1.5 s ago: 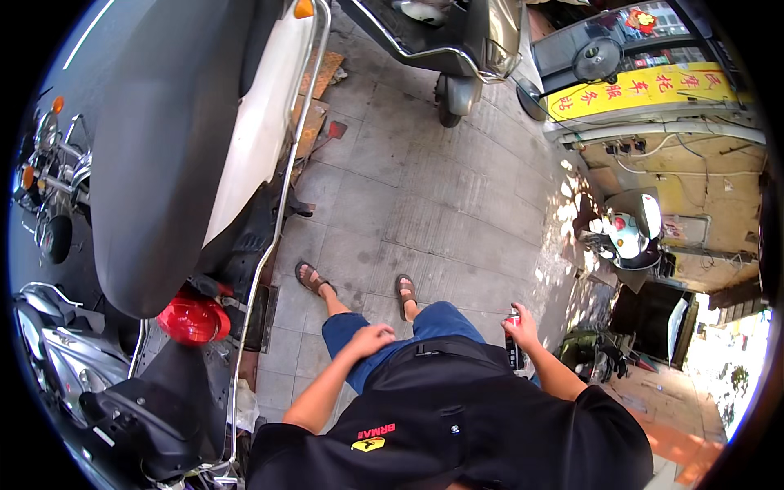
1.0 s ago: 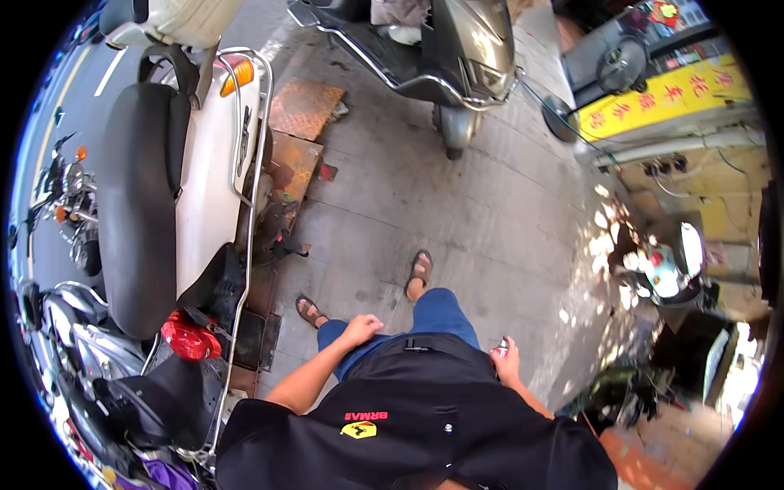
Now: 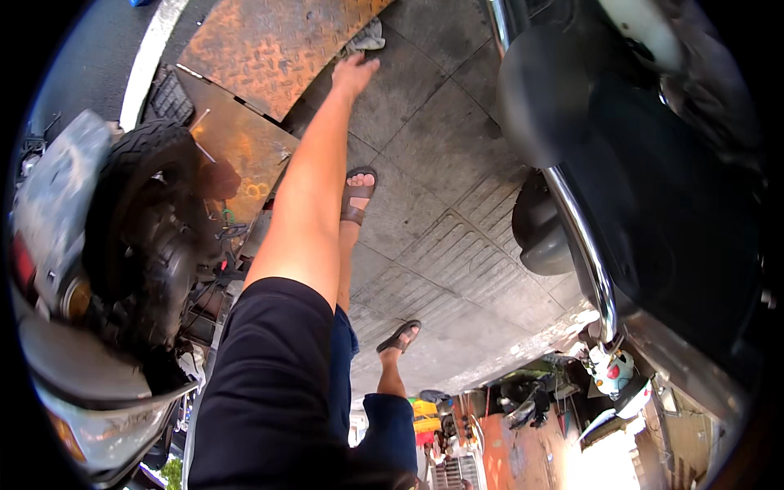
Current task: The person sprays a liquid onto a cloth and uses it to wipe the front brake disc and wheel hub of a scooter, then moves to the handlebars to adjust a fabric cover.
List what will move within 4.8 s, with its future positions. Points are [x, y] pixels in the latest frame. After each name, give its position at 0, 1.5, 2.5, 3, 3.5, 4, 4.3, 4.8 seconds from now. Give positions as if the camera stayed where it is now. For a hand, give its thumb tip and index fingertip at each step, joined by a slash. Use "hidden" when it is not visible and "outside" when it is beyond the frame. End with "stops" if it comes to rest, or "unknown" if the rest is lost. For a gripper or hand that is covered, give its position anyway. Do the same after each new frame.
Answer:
red and black spray can: hidden [584, 380] [622, 287] [596, 260] stops
stained gray cloth: [365, 37] [546, 315] [539, 290] [547, 262] [547, 276] [552, 272] [531, 264] [530, 214]
left hand: [379, 61]/[362, 53] [514, 319]/[514, 319] [516, 318]/[519, 308] [523, 269]/[524, 259] [515, 296]/[524, 282] [552, 261]/[548, 254] [541, 245]/[530, 245] [541, 200]/[535, 190]
right hand: outside/[468, 476] [593, 368]/[605, 355] [617, 284]/[621, 265] [587, 259]/[598, 253] stops

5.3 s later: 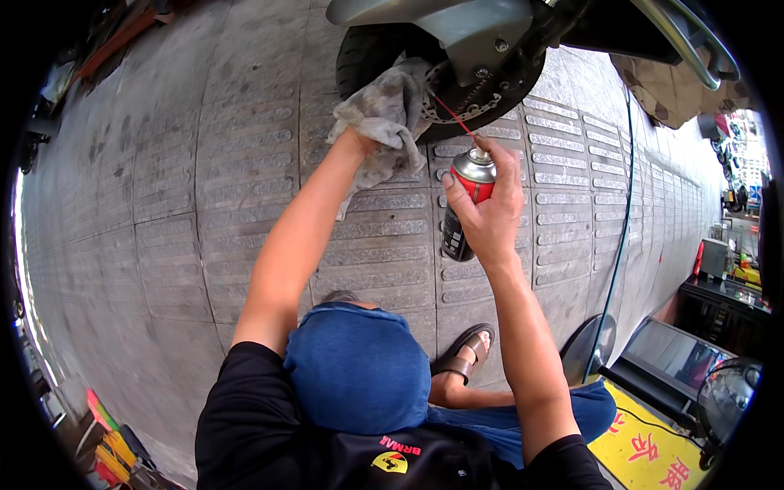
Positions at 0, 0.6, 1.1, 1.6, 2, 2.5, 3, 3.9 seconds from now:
stained gray cloth: [385, 120] [397, 111] [390, 125] [405, 110] [394, 138] [405, 114] [399, 137] [401, 122]
left hand: [384, 111]/[397, 89] [442, 88]/[443, 72] [419, 111]/[410, 86] [437, 93]/[430, 66] [420, 132]/[410, 109] [436, 102]/[435, 73] [424, 131]/[415, 108] [420, 118]/[414, 97]
right hand: [450, 177]/[482, 139] [461, 176]/[501, 142] [460, 188]/[498, 150] [460, 173]/[501, 137] [448, 183]/[481, 145] [452, 183]/[490, 144] [447, 193]/[481, 158] [453, 180]/[493, 145]

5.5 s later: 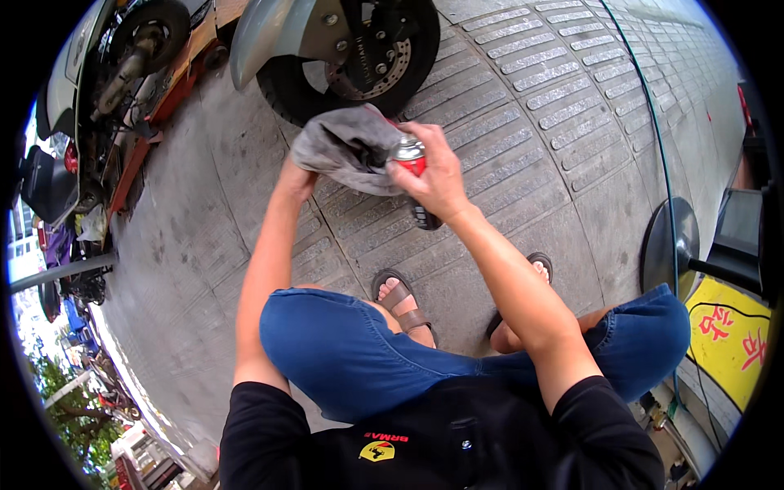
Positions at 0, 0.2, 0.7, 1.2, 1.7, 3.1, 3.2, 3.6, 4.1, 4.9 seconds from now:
red and black spray can: [416, 184] [399, 181] [416, 180] [421, 172] [432, 167] [437, 156] [429, 157] [439, 162] [445, 154] [463, 131]
stained gray cloth: [349, 147] [330, 132] [364, 127] [366, 129] [375, 128] [405, 110] [399, 111] [386, 119] [384, 114] [410, 102]
left hand: [322, 138]/[333, 128] [285, 107]/[298, 103] [317, 83]/[333, 68] [318, 80]/[335, 67] [337, 86]/[358, 77] [356, 80]/[375, 65] [349, 84]/[367, 70] [327, 90]/[343, 81] [328, 87]/[347, 73] [366, 73]/[390, 58]
right hand: [397, 166]/[409, 128] [378, 158]/[395, 121] [400, 153]/[418, 121] [404, 145]/[424, 114] [418, 139]/[439, 110] [420, 136]/[433, 100] [413, 137]/[425, 101] [421, 141]/[437, 107] [429, 133]/[443, 99] [447, 109]/[455, 72]

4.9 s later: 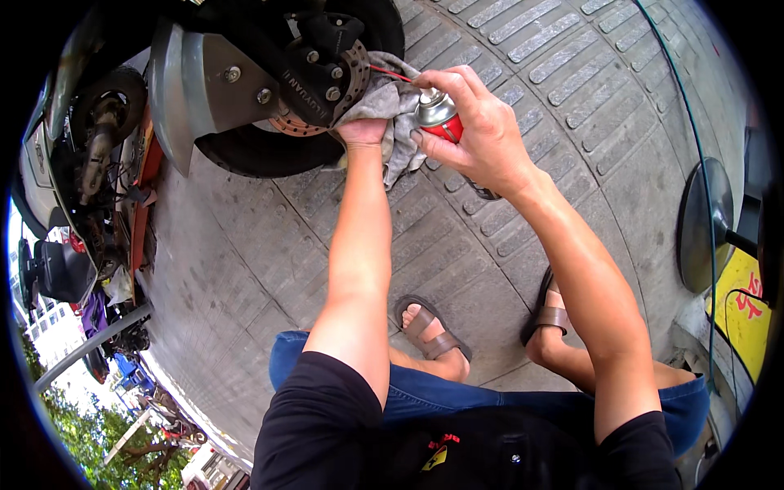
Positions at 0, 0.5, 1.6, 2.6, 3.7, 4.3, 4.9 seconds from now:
red and black spray can: [456, 145] [445, 189] [501, 122] [552, 107] stops
stained gray cloth: [388, 110] [388, 117] [366, 168] [368, 206] [384, 127] [375, 144] [394, 138]
left hand: [327, 91]/[349, 64] [312, 111]/[330, 87] [297, 181]/[322, 145] [236, 223]/[245, 209] [229, 154]/[218, 158] [230, 159]/[220, 159] [227, 163]/[220, 164]
right hand: [426, 134]/[422, 83] [419, 187]/[420, 139] [448, 148]/[446, 118] [400, 171]/[406, 163] [323, 125]/[333, 124] [401, 91]/[395, 95] [347, 99]/[359, 103]

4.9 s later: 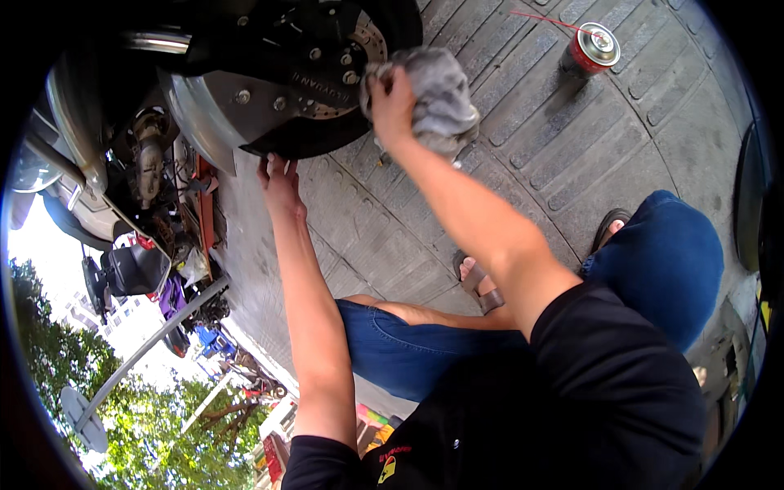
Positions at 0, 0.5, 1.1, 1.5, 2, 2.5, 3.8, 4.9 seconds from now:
stained gray cloth: [429, 100] [381, 133] [377, 134] [395, 109] [404, 88] [403, 96] [375, 119] [412, 104]
left hand: [272, 152]/[267, 152] [270, 154]/[266, 152] [273, 156]/[269, 151] [274, 155]/[267, 152] [271, 159]/[265, 157] [194, 197]/[192, 182] unknown
right hand: [373, 71]/[386, 72] [310, 114]/[314, 114] [377, 70]/[381, 78] [369, 27]/[372, 23] [383, 76]/[371, 69] [375, 30]/[361, 34] [354, 119]/[339, 105] [384, 58]/[391, 38]

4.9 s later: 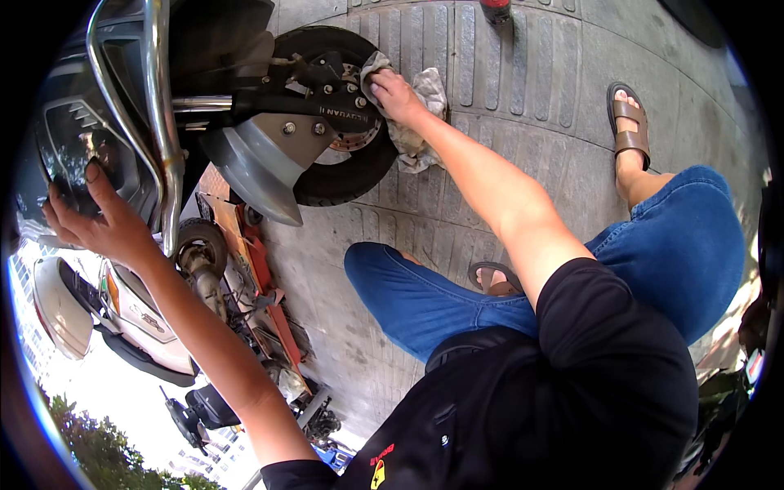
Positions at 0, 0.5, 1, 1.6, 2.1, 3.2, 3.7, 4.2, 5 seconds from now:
stained gray cloth: [414, 114] [405, 108] [408, 108] [401, 124] [395, 152] [404, 147] [406, 131] [400, 106] [417, 115]
left hand: [99, 158]/[57, 181] [99, 161]/[59, 180] [122, 181]/[83, 194] [119, 187]/[85, 194] [123, 187]/[86, 194] [124, 195]/[88, 202] stops
right hand: [373, 91]/[370, 76] [354, 63]/[356, 56] [380, 94]/[373, 95] [380, 100]/[363, 105] [375, 113]/[363, 112] [365, 69]/[367, 68] [393, 78]/[397, 75] [357, 70]/[354, 57] [381, 82]/[380, 78]

